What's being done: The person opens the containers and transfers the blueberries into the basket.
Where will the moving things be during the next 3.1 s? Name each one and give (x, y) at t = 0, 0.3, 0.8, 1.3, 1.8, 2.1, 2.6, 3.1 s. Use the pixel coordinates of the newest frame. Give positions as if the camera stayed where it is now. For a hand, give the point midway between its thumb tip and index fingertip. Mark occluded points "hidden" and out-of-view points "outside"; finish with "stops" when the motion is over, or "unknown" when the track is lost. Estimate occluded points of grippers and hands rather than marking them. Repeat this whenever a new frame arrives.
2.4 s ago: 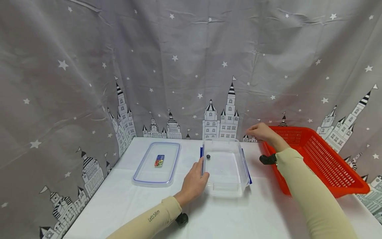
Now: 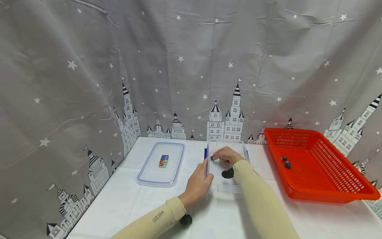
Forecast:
blueberry: (212, 158) (212, 158) (212, 158) (218, 149) (231, 142) (242, 139) (263, 139) (279, 145)
right hand: (206, 158) (206, 158) (207, 158) (211, 149) (224, 143) (235, 140) (256, 140) (271, 145)

